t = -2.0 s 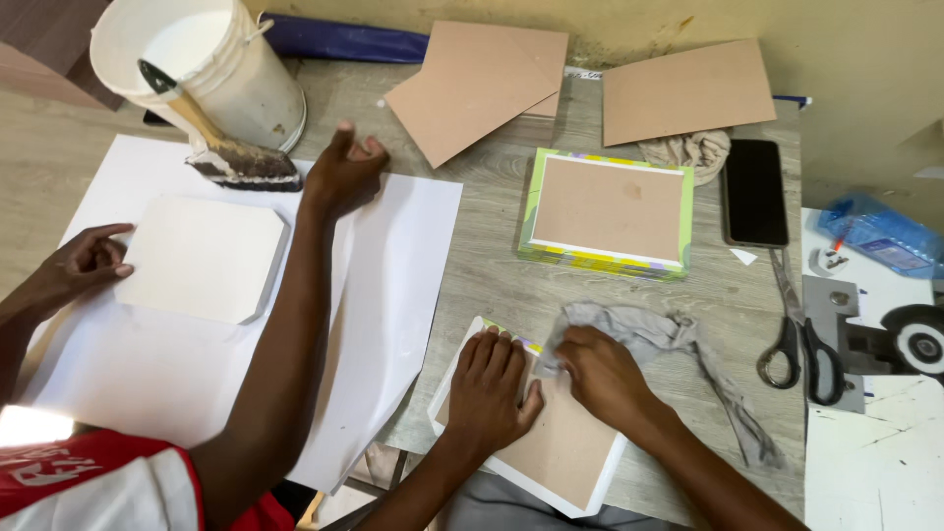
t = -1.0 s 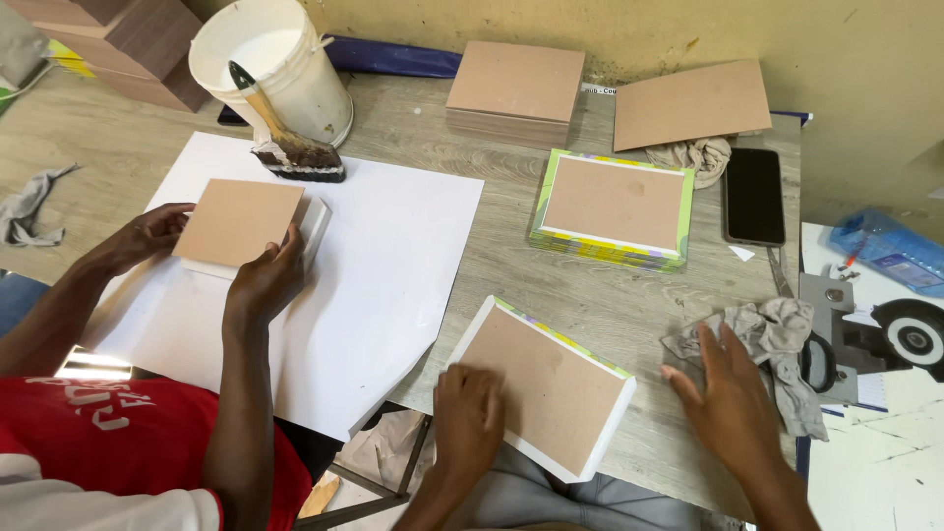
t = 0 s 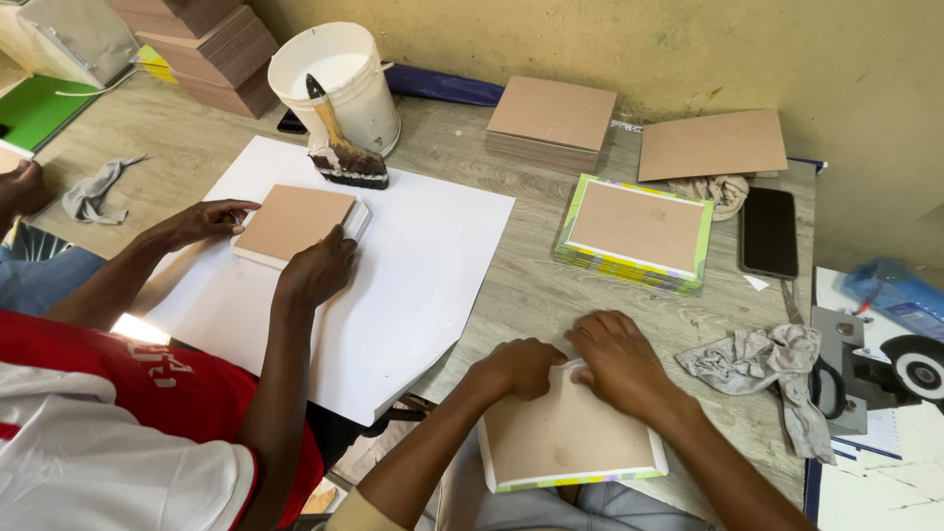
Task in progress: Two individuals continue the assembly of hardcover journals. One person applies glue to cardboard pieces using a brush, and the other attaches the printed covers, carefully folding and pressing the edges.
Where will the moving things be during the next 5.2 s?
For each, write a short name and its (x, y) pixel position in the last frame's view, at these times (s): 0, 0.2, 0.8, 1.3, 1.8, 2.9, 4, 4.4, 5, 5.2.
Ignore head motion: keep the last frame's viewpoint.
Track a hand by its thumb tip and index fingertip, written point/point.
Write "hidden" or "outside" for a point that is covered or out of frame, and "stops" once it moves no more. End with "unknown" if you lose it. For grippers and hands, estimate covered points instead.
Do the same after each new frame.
cardboard journal cover with green printed wrap: (568, 428) (571, 412) (583, 386) (569, 392) (571, 387) (569, 387) (561, 392) (555, 391) (560, 393) (566, 394)
gray cloth rag: (767, 363) (767, 363) (767, 363) (724, 316) (696, 311) (666, 298) (684, 303) (640, 299) (734, 317) (734, 317)
left hand: (543, 381)/(562, 364) (555, 361)/(556, 340) (564, 358)/(566, 316) (592, 387)/(611, 372) (590, 371)/(604, 365) (591, 375)/(582, 341) (557, 366)/(542, 351) (549, 362)/(538, 351) (529, 351)/(511, 319) (530, 344)/(505, 316)
right hand: (578, 377)/(573, 343) (626, 388)/(616, 355) (635, 388)/(640, 352) (635, 346)/(623, 330) (642, 370)/(629, 377) (590, 346)/(591, 353) (620, 362)/(623, 371) (592, 357)/(588, 361) (540, 323)/(544, 306) (524, 315)/(521, 325)

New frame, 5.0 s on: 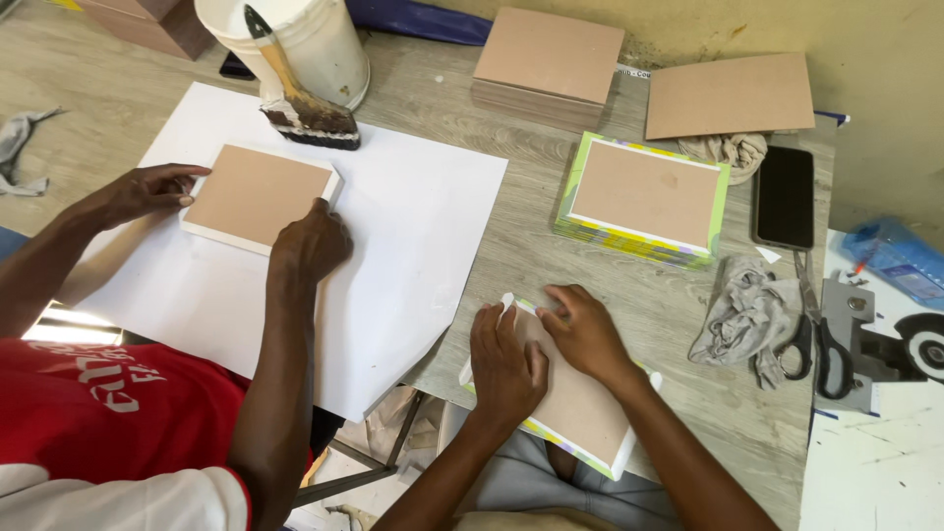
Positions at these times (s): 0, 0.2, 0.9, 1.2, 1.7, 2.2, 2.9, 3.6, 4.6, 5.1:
cardboard journal cover with green printed wrap: (563, 388) (570, 389) (686, 458) (688, 465) (657, 453) (617, 403) (565, 442) (565, 437) (576, 385) (581, 381)
left hand: (532, 344)/(513, 312) (533, 338)/(506, 308) (600, 366)/(595, 368) (617, 380)/(619, 374) (609, 354)/(617, 378) (537, 375)/(553, 372) (636, 396)/(620, 395) (623, 352)/(582, 379) (537, 295)/(547, 305) (583, 325)/(582, 288)
right hand: (541, 310)/(545, 290) (524, 300)/(519, 310) (610, 369)/(602, 382) (618, 378)/(617, 387) (619, 378)/(633, 395) (712, 326)/(695, 336) (651, 395)/(650, 399) (636, 393)/(611, 357) (643, 317)/(634, 309) (608, 332)/(630, 304)

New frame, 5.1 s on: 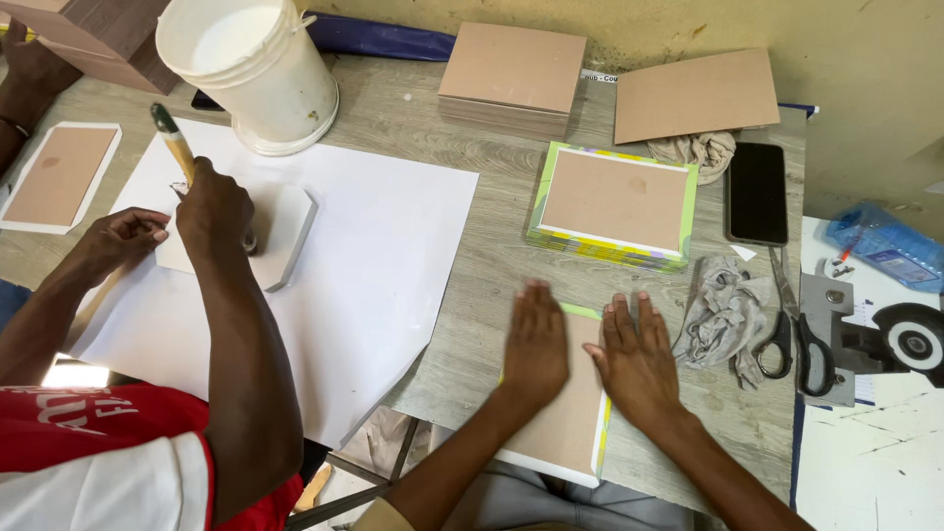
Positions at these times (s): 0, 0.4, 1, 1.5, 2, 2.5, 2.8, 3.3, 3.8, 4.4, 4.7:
cardboard journal cover with green printed wrap: (561, 395) (552, 404) (534, 416) (534, 417) (534, 419) (537, 415) (534, 417) (533, 418) (563, 413) (548, 372) (528, 479)
gray cloth rag: (723, 313) (723, 313) (638, 299) (611, 288) (628, 306) (741, 388) (739, 383) (713, 348) stops
left hand: (558, 338)/(556, 300) (572, 360)/(582, 316) (558, 376)/(564, 354) (551, 373)/(552, 360) (545, 367)/(551, 357) (543, 363)/(546, 331) (539, 352)/(532, 322) (543, 354)/(532, 327) (544, 300)/(529, 358) (456, 339)/(398, 306) (591, 454)/(583, 449)
right hand: (584, 343)/(606, 313) (578, 376)/(606, 339) (554, 325)/(560, 326) (537, 307)/(540, 311) (536, 310)/(545, 315) (672, 407)/(676, 414) (718, 407)/(721, 375) (632, 370)/(632, 360) (639, 333)/(623, 337) (644, 438)/(625, 449) (620, 447)/(611, 447)

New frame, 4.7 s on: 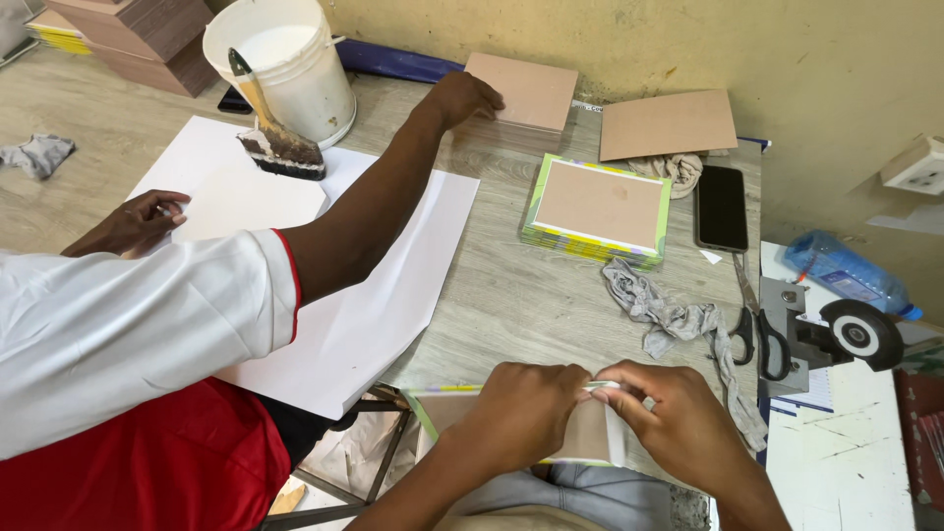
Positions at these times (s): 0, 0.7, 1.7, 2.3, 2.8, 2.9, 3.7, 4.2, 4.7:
cardboard journal cover with green printed wrap: (519, 423) (541, 464) (562, 420) (609, 474) (617, 475) (617, 476) (560, 439) (550, 372) (557, 355)
left hand: (575, 398)/(568, 396) (572, 404)/(566, 419) (503, 325)/(525, 353) (594, 392)/(591, 402) (610, 387)/(591, 403) (609, 390)/(594, 407) (500, 366)/(490, 396) (527, 306)/(536, 294) (561, 312)/(570, 275)
right hand: (600, 391)/(593, 394) (583, 402)/(585, 405) (615, 393)/(645, 437) (594, 409)/(593, 412) (599, 407)/(593, 406) (597, 409)/(595, 420) (622, 370)/(610, 368) (606, 310)/(599, 311) (572, 319)/(590, 288)

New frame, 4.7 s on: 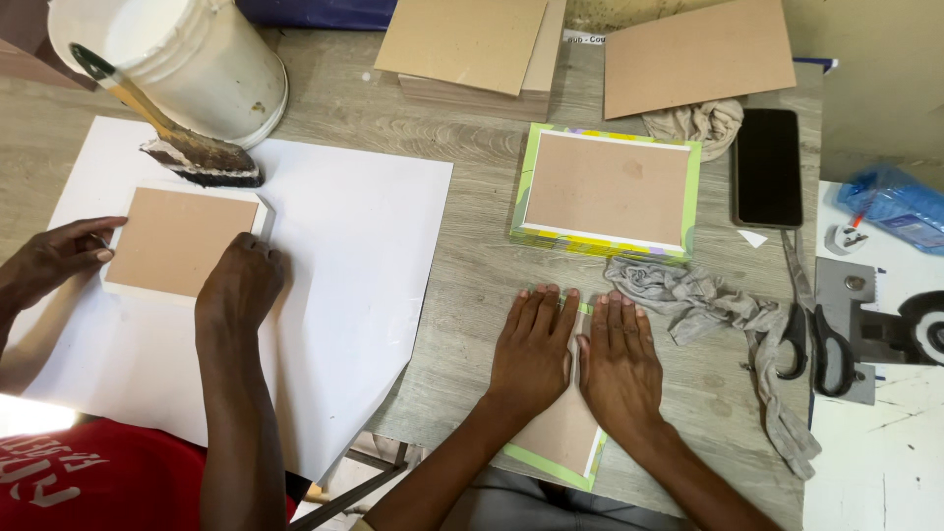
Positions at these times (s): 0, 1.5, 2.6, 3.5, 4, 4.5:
cardboard journal cover with green printed wrap: (563, 391) (531, 426) (535, 439) (586, 443) (576, 409) (547, 362)
gray cloth rag: (708, 302) (704, 359) (736, 365) stops
left hand: (566, 338)/(575, 293) (539, 369)/(549, 369) (546, 360)/(534, 334) (481, 343)/(478, 382) (448, 353)/(481, 359) (403, 349)/(437, 334)
right hand: (580, 339)/(601, 300) (604, 381)/(605, 389) (620, 385)/(624, 368) (639, 485)/(618, 426) (698, 431)/(671, 432) (526, 514)/(511, 515)

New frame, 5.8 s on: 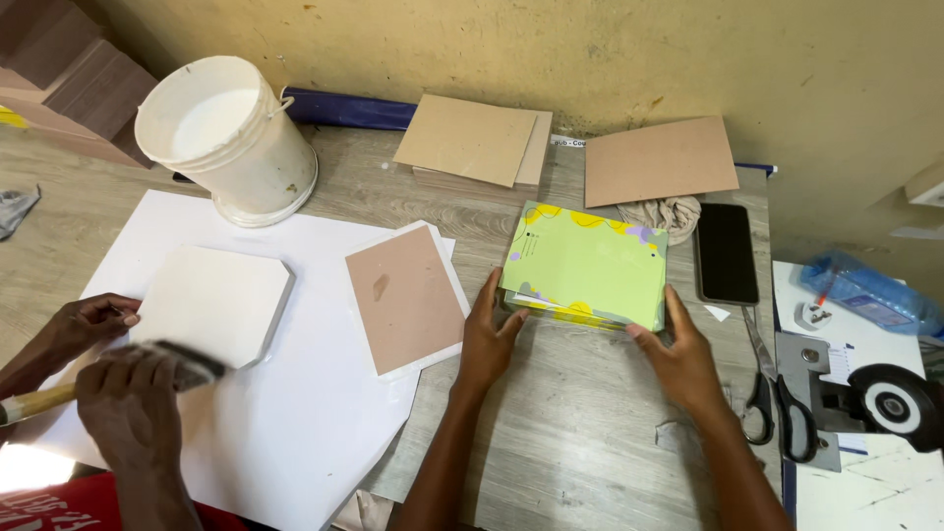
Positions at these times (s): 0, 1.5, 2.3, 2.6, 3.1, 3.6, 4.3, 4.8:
gray cloth rag: (686, 428) (686, 428) (686, 428) (686, 428) (686, 428) (686, 428) (614, 352) (619, 355)
glue-stained cardboard cover with white paper flaps: (407, 299) (407, 299) (413, 285) (442, 300) (552, 480) (545, 434) (548, 449) (546, 447)
left hand: (526, 311)/(497, 266) (438, 298)/(435, 276) (380, 305)/(383, 310) (392, 341)/(393, 321) (524, 419)/(530, 403) (528, 409)/(534, 359) (553, 423)/(565, 417) (553, 430)/(555, 382)
right hand: (628, 326)/(670, 284) (651, 229)/(665, 205) (653, 474)/(631, 468) (595, 524)/(583, 508) (597, 462)/(591, 430) (602, 418)/(603, 386) (574, 391)/(563, 390) (614, 407)/(612, 417)

